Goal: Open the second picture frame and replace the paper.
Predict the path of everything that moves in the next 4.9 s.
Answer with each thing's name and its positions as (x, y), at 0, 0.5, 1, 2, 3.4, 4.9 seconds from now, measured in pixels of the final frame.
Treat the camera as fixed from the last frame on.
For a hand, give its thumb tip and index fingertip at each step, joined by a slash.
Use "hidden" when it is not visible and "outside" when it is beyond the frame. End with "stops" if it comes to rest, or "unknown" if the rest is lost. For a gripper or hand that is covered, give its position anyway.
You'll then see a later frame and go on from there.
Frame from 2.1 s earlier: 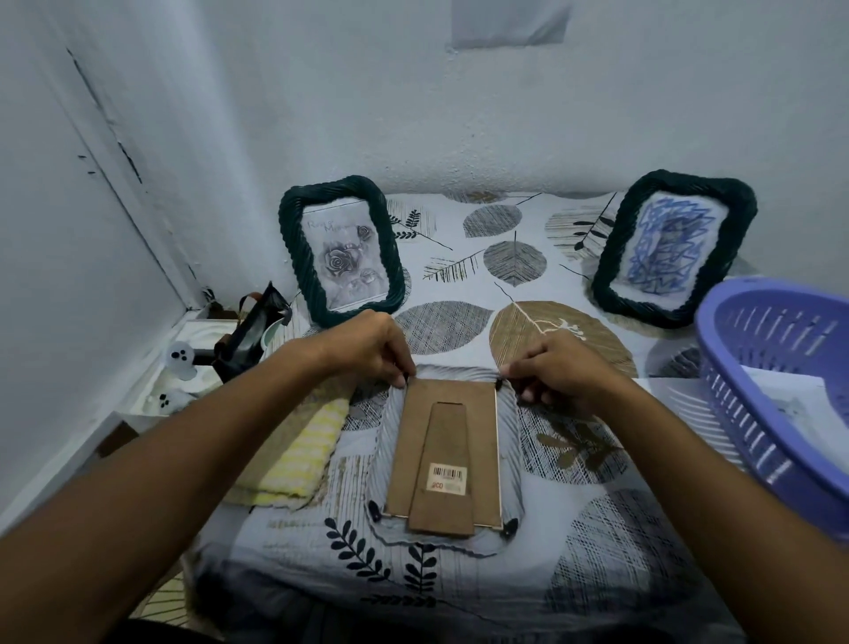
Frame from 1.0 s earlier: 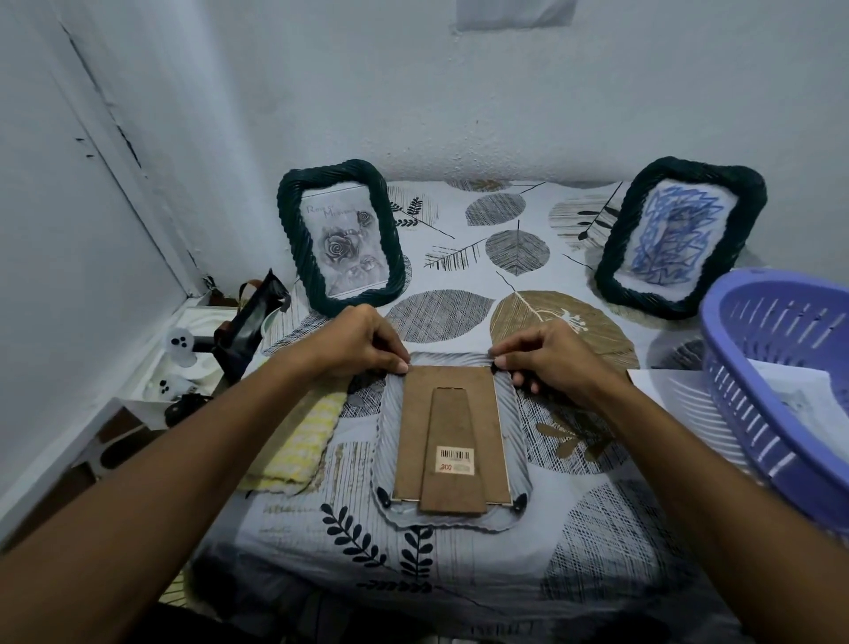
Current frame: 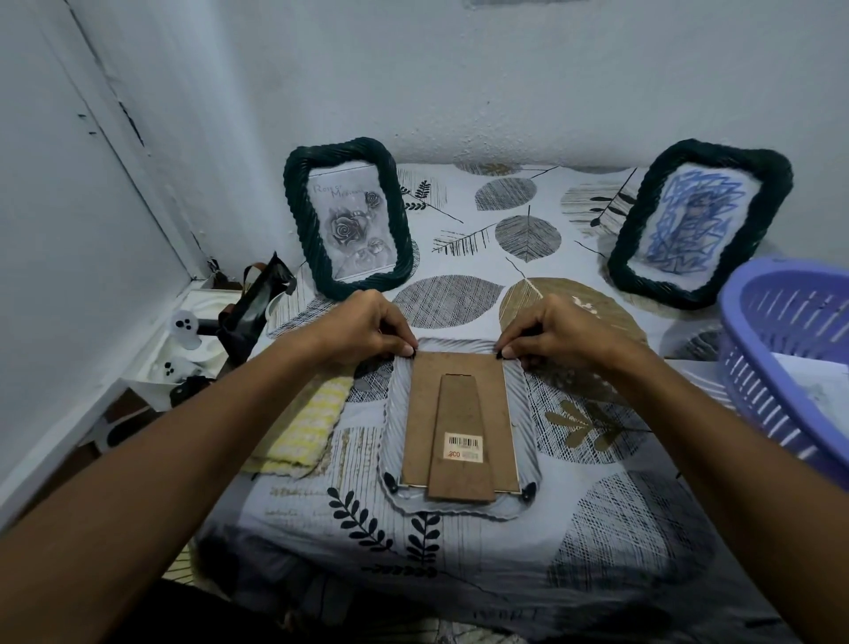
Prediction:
left hand: (410, 353)/(417, 348) (410, 351)/(416, 346) (412, 349)/(416, 345) (395, 460)/(393, 460) (397, 476)/(397, 474) (390, 481)/(398, 463)
right hand: (504, 353)/(497, 352) (504, 352)/(499, 352) (503, 350)/(496, 349) (526, 465)/(524, 455) (528, 492)/(517, 470) (537, 493)/(512, 472)

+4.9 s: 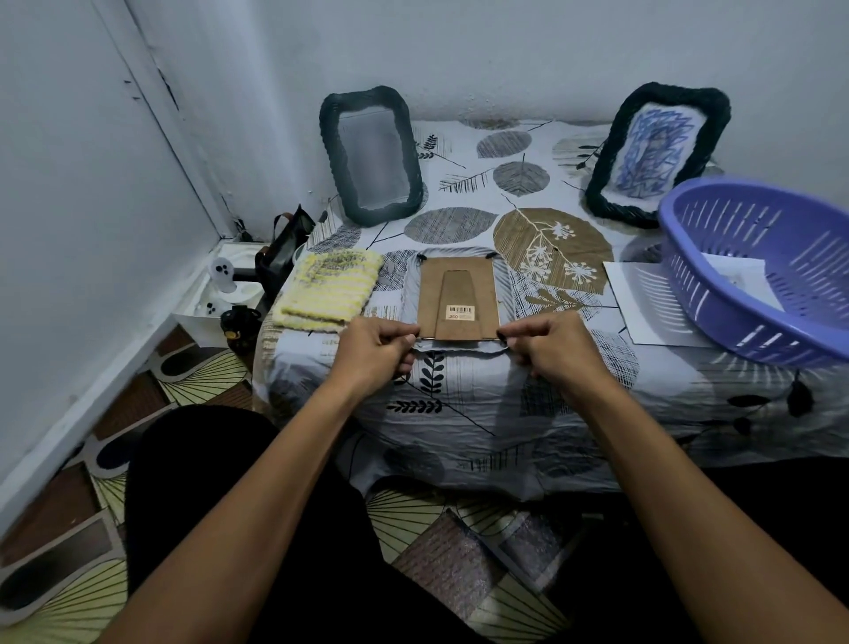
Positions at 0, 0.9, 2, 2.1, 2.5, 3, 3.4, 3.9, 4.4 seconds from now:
grey rope-textured picture frame: (458, 300) (458, 300) (458, 299) (457, 300) (458, 306) (463, 275) (476, 244) (505, 228) (483, 233)
left hand: (408, 337)/(413, 329) (415, 336)/(417, 327) (425, 348)/(416, 329) (426, 348)/(417, 328) (428, 295)/(413, 272) (430, 269)/(425, 263) (522, 179)/(512, 200) (501, 182)/(495, 195) (443, 199)/(440, 207)
right hand: (514, 342)/(496, 328) (513, 342)/(499, 330) (500, 349)/(496, 332) (501, 347)/(495, 330) (530, 304)/(526, 303) (510, 279)/(514, 268) (516, 232)/(517, 222) (510, 203)/(514, 202) (530, 231)/(515, 253)

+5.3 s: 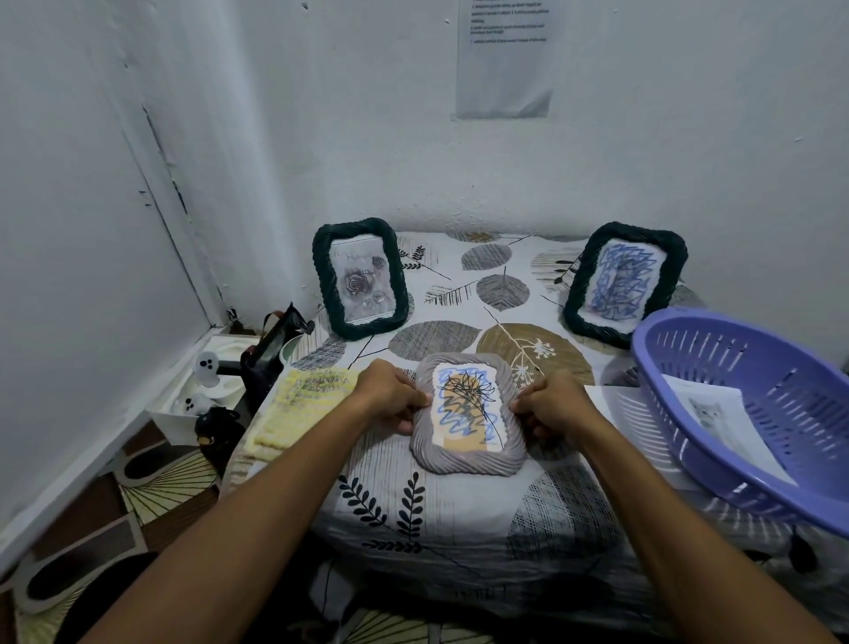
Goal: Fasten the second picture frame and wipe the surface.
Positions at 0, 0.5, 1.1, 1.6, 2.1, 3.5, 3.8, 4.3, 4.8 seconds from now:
grey rope-textured picture frame: (467, 412) (468, 414) (451, 418) (451, 418) (451, 418) (463, 423) (459, 427) (459, 418) (463, 411)
yellow checked cloth: (300, 409) (300, 409) (310, 414) (308, 409) (433, 360) (487, 369) (483, 374) (484, 409) (493, 430)
left hand: (431, 404)/(419, 405) (434, 401)/(423, 404) (305, 388)/(288, 377) (296, 419)/(281, 421) (393, 367)/(389, 369) (445, 449)/(430, 370) (445, 456)/(428, 372) (442, 459)/(433, 373) (442, 465)/(433, 373)
right hand: (514, 405)/(515, 408) (513, 407)/(516, 410) (380, 398)/(373, 403) (320, 381)/(321, 395) (454, 332)/(432, 341) (446, 374)/(449, 352) (441, 386)/(442, 363) (439, 427)/(434, 409) (468, 442)/(464, 451)

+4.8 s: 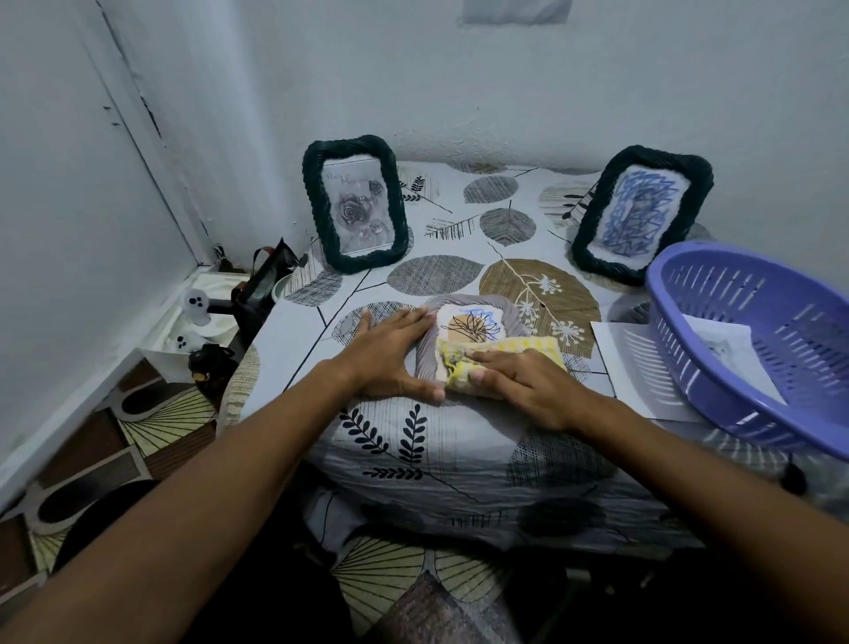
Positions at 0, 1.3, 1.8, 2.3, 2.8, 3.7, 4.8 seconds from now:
grey rope-textured picture frame: (471, 340) (474, 353) (473, 356) (475, 359) (475, 345) (471, 357) (470, 350)
yellow checked cloth: (500, 361) (521, 317) (499, 311) (487, 325) (498, 364) (482, 315) (519, 346)
right hand: (473, 374)/(467, 385) (486, 315)/(486, 316) (456, 317)/(459, 315) (440, 333)/(444, 336) (455, 371)/(455, 382) (446, 309)/(457, 329) (501, 338)/(495, 344)

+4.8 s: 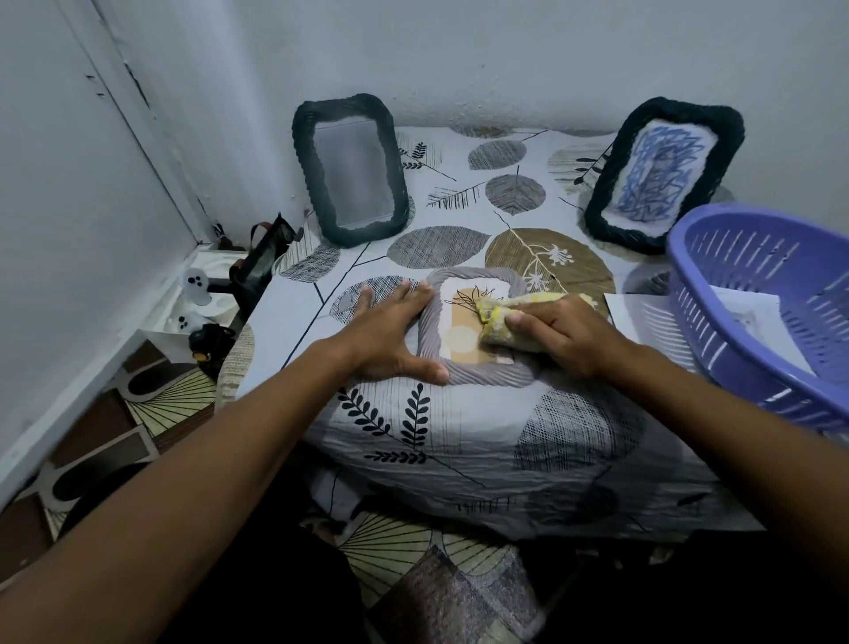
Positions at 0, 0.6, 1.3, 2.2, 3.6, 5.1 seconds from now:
grey rope-textured picture frame: (475, 325) (474, 329) (478, 329) (474, 338) (474, 338) (494, 259)
yellow checked cloth: (528, 320) (500, 284) (484, 285) (477, 268) (331, 323) (301, 307)
left hand: (451, 376)/(435, 282) (451, 377)/(434, 284) (452, 376)/(438, 284) (414, 229)/(434, 246) (318, 322)/(285, 282) (432, 260)/(419, 240)
right hand: (509, 312)/(502, 319) (453, 282)/(464, 293) (443, 281)/(465, 306) (520, 214)/(469, 228) (330, 331)/(365, 315) (547, 250)/(554, 235)

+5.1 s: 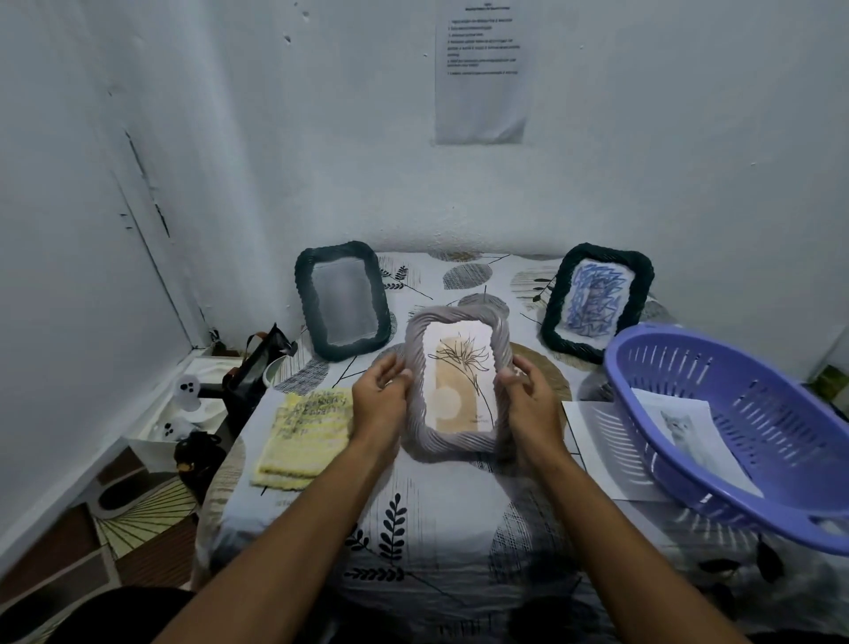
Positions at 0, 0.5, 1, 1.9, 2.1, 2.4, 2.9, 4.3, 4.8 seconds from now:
grey rope-textured picture frame: (458, 380) (459, 342) (462, 289) (469, 280) (468, 280) (469, 279) (476, 272) stops
dark green picture frame with blue scribbles: (596, 301) (596, 301) (596, 301) (596, 301) (596, 301) (596, 301) (596, 301) (583, 230) (468, 362)
left hand: (408, 377)/(398, 359) (407, 330)/(437, 337) (416, 276)/(440, 292) (432, 270)/(458, 279) (431, 270)/(457, 279) (431, 268)/(453, 280) (436, 257)/(430, 254) (532, 202)/(550, 203) (412, 345)/(422, 336)
right hand: (504, 368)/(511, 354) (502, 341)/(485, 346) (510, 273)/(486, 283) (507, 270)/(487, 278) (505, 271)/(486, 280) (505, 267)/(486, 282) (527, 240)/(523, 252) (650, 182)/(623, 205) (521, 297)/(502, 322)

